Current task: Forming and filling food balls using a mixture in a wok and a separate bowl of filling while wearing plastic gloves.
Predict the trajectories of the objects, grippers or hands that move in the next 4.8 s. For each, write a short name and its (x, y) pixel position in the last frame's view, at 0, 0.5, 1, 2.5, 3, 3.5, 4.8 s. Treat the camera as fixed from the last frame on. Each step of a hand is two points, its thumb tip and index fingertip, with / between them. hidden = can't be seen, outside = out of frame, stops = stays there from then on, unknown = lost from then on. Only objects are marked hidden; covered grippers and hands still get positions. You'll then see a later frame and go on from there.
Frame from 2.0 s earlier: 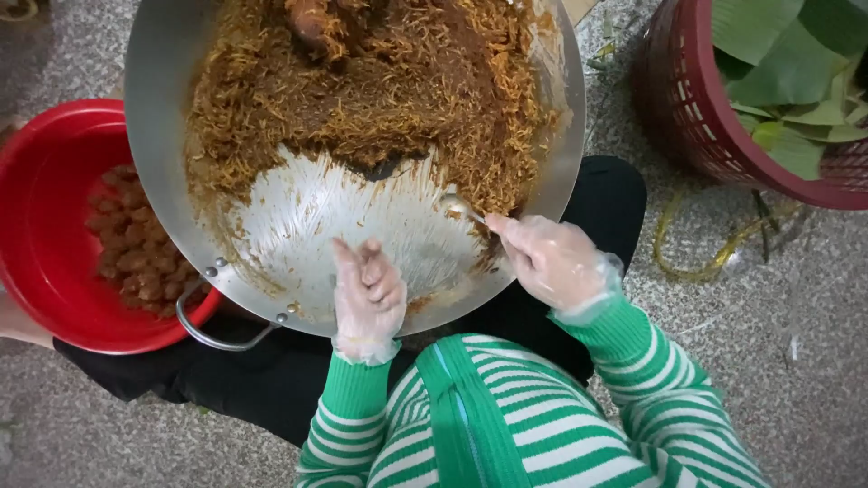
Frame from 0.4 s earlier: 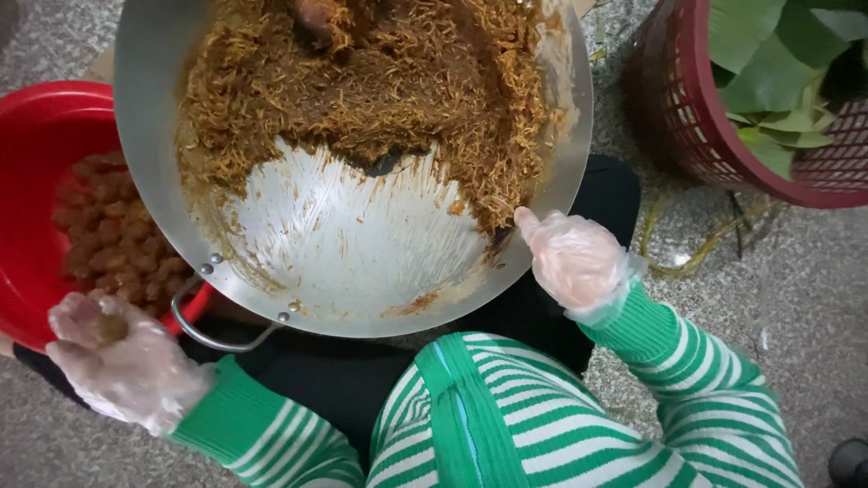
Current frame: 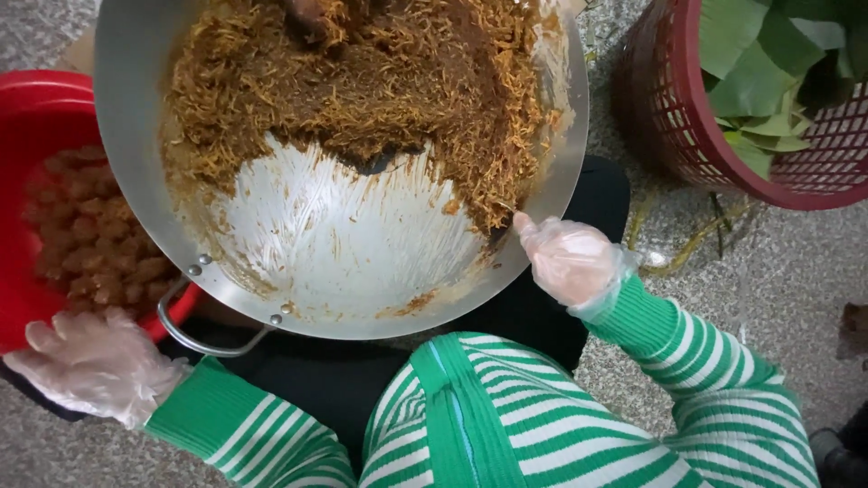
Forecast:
small metal spoon: (505, 207) (485, 240) (447, 264) (489, 195) (503, 192) hidden (448, 229)
brown shredded filling ball: hidden (476, 236) (424, 270) hidden (387, 278) hidden (384, 278)
left hand: (11, 363)/(21, 336) (317, 335)/(319, 313) (367, 273)/(394, 242) (420, 224)/(447, 218) (379, 233)/(398, 227) (374, 257)/(377, 241) (382, 246)/(394, 232)
right hand: (538, 247)/(530, 219) (506, 246)/(517, 248) (489, 266)/(463, 269) (526, 217)/(518, 201) (523, 212)/(512, 204) (479, 215)/(481, 218) (493, 252)/(472, 233)

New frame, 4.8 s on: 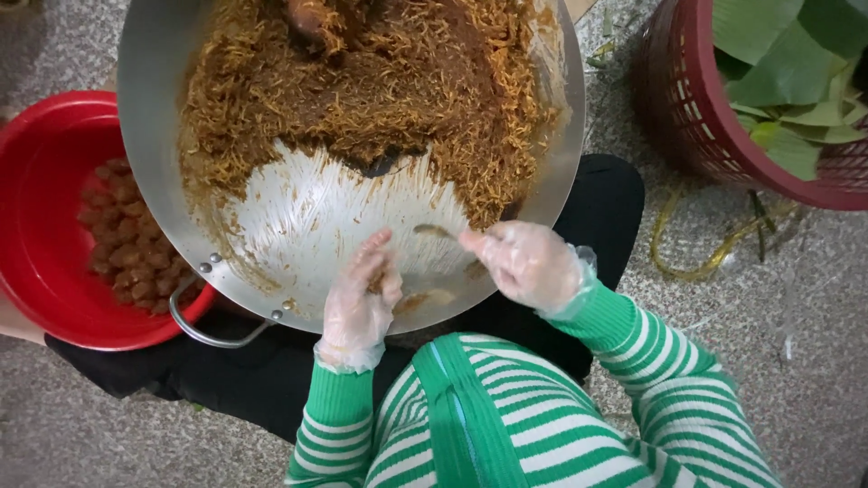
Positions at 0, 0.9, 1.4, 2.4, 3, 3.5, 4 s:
small metal spoon: (439, 232) (441, 239) (442, 236) (454, 211) (464, 186) (485, 205) (473, 238)
brown shredded filling ball: (377, 281) (381, 260) hidden hidden hidden hidden hidden
left hand: (375, 250)/(388, 235) (370, 260)/(370, 235) (367, 256)/(376, 225) (203, 352)/(197, 344) outside/(14, 281) (298, 315)/(306, 296) (407, 297)/(400, 284)
right hand: (484, 255)/(464, 236) (478, 252)/(464, 236) (475, 250)/(468, 237) (485, 231)/(478, 216) (504, 214)/(489, 191) (509, 229)/(510, 208) (500, 254)/(488, 260)

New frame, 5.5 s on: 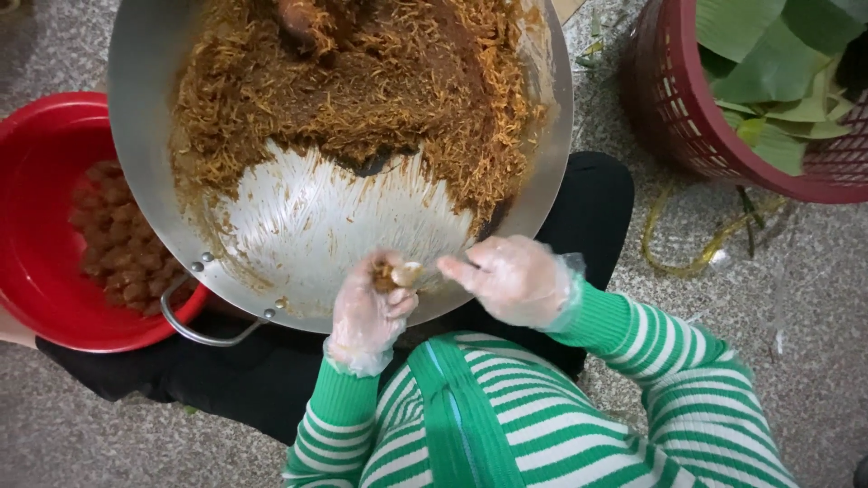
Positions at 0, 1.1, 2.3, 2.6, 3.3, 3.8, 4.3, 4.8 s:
small metal spoon: (418, 272) (442, 221) (483, 183) (424, 142) (403, 112) (655, 63) (676, 56) (476, 182)
brown shredded filling ball: (385, 277) (361, 273) (327, 281) (277, 337) (193, 333) (140, 331) hidden hidden
left hand: (371, 247)/(390, 262) (332, 244)/(375, 252) (313, 267)/(340, 267) (257, 307)/(261, 286) (106, 373)/(85, 345) (103, 331)/(105, 318) (100, 337)/(108, 306) (103, 320)/(87, 308)
right hand: (470, 274)/(435, 254) (480, 239)/(467, 222) (494, 214)/(512, 218) (437, 166)/(463, 172) (433, 141)/(439, 154) (647, 116)/(659, 90) (680, 126)/(672, 91) (507, 219)/(500, 190)

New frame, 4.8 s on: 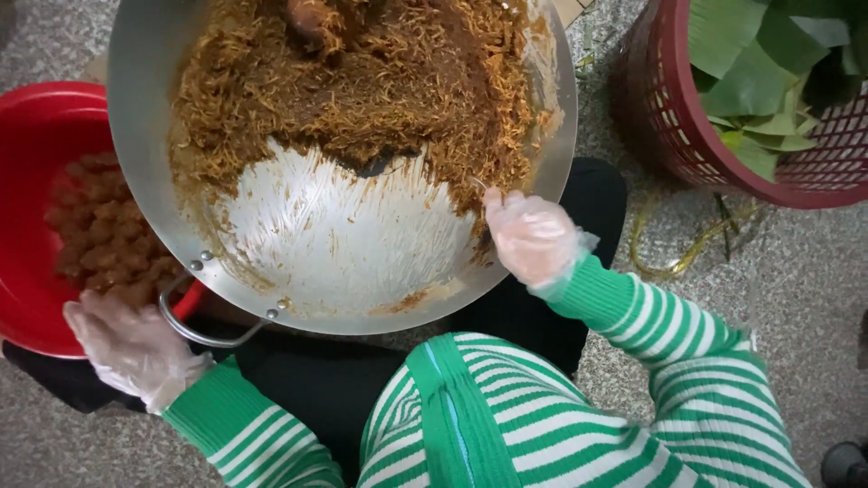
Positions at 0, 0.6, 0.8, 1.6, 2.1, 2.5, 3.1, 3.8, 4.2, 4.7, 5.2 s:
small metal spoon: (480, 186) (462, 216) (458, 224) (414, 265) (452, 213) (444, 232) (435, 258) (417, 279) (446, 222) stops
brown shredded filling ball: hidden hidden (450, 226) (400, 274) (378, 278) (363, 272) (383, 272) (399, 285) (372, 284) (370, 274) (368, 262)
left hand: (89, 319)/(71, 307) (67, 421)/(47, 396) (180, 376)/(159, 358) (382, 242)/(403, 257) (378, 242)/(388, 232) (350, 239)/(368, 233) (365, 242)/(386, 231) (392, 257)/(406, 251) (378, 259)/(379, 246) (359, 256)/(388, 273) (378, 262)/(372, 231)
right hand: (510, 223)/(503, 195) (490, 233)/(487, 216) (482, 253)/(477, 228) (451, 272)/(428, 255) (509, 234)/(480, 216) (501, 222)/(497, 208) (470, 253)/(462, 268) (455, 277)/(432, 259) (493, 238)/(473, 231) (494, 233)/(479, 219) (492, 234)/(476, 219)

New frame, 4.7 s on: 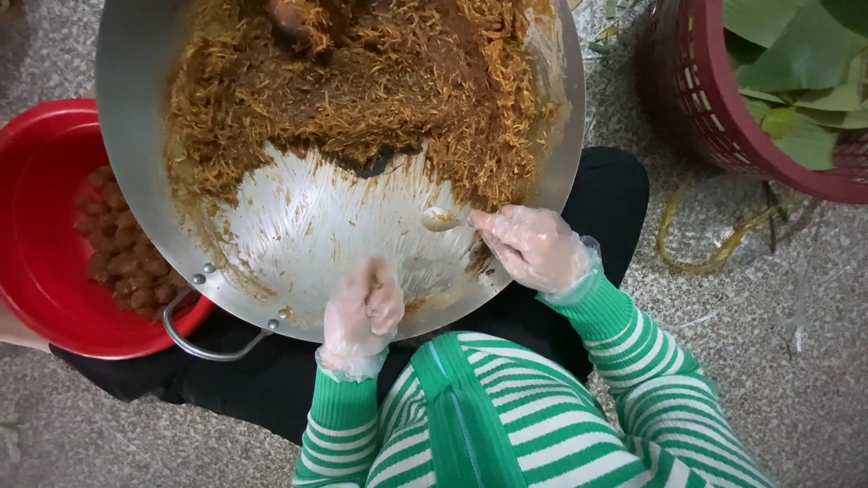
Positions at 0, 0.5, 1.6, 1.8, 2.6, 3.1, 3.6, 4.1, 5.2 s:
small metal spoon: (445, 220) (444, 221) (445, 216) (444, 216) (445, 214) (467, 190) (468, 177) hidden hidden
brown shredded filling ball: (365, 277) (362, 266) (364, 295) (375, 283) (350, 288) (358, 278) (194, 323) hidden hidden
left hand: (351, 260)/(382, 277) (371, 266)/(365, 234) (333, 265)/(383, 286) (350, 257)/(378, 252) (300, 284)/(372, 291) (369, 263)/(381, 242) (170, 343)/(151, 296) (75, 376)/(57, 334) (325, 266)/(345, 247)
right hand: (488, 233)/(472, 219) (486, 234)/(469, 219) (485, 233)/(472, 217) (485, 233)/(471, 215) (488, 230)/(475, 216) (500, 216)/(486, 193) (482, 194)/(493, 191) (480, 211)/(486, 205) (467, 196)/(478, 193)

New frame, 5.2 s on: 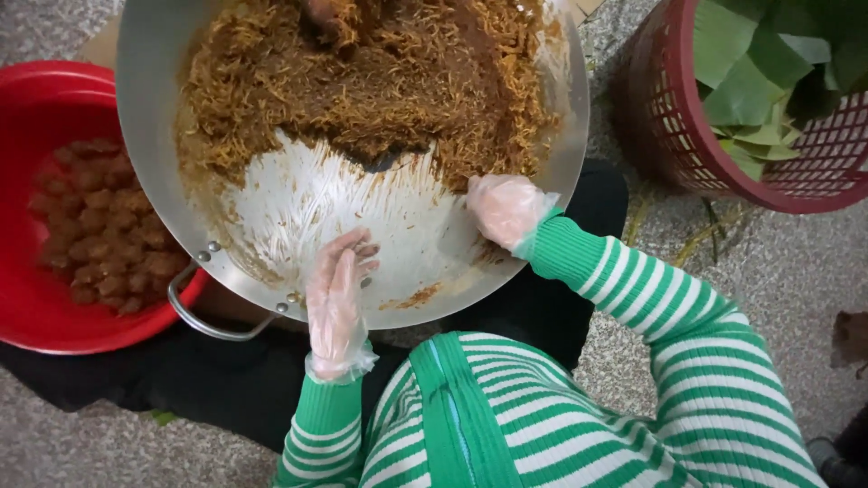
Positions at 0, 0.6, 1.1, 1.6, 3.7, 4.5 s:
small metal spoon: hidden (420, 266) (426, 261) hidden hidden (427, 247)
brown shredded filling ball: hidden (411, 262) (411, 274) (364, 273) (362, 274) (397, 276)
left hand: (347, 248)/(362, 233) (394, 246)/(425, 242) (400, 247)/(415, 249) (354, 242)/(355, 220) (348, 250)/(374, 257) (384, 244)/(412, 264)
right hand: (473, 198)/(483, 197) (460, 267)/(453, 258) (464, 270)/(442, 249) (469, 193)/(478, 207) (485, 209)/(476, 210) (470, 253)/(447, 244)

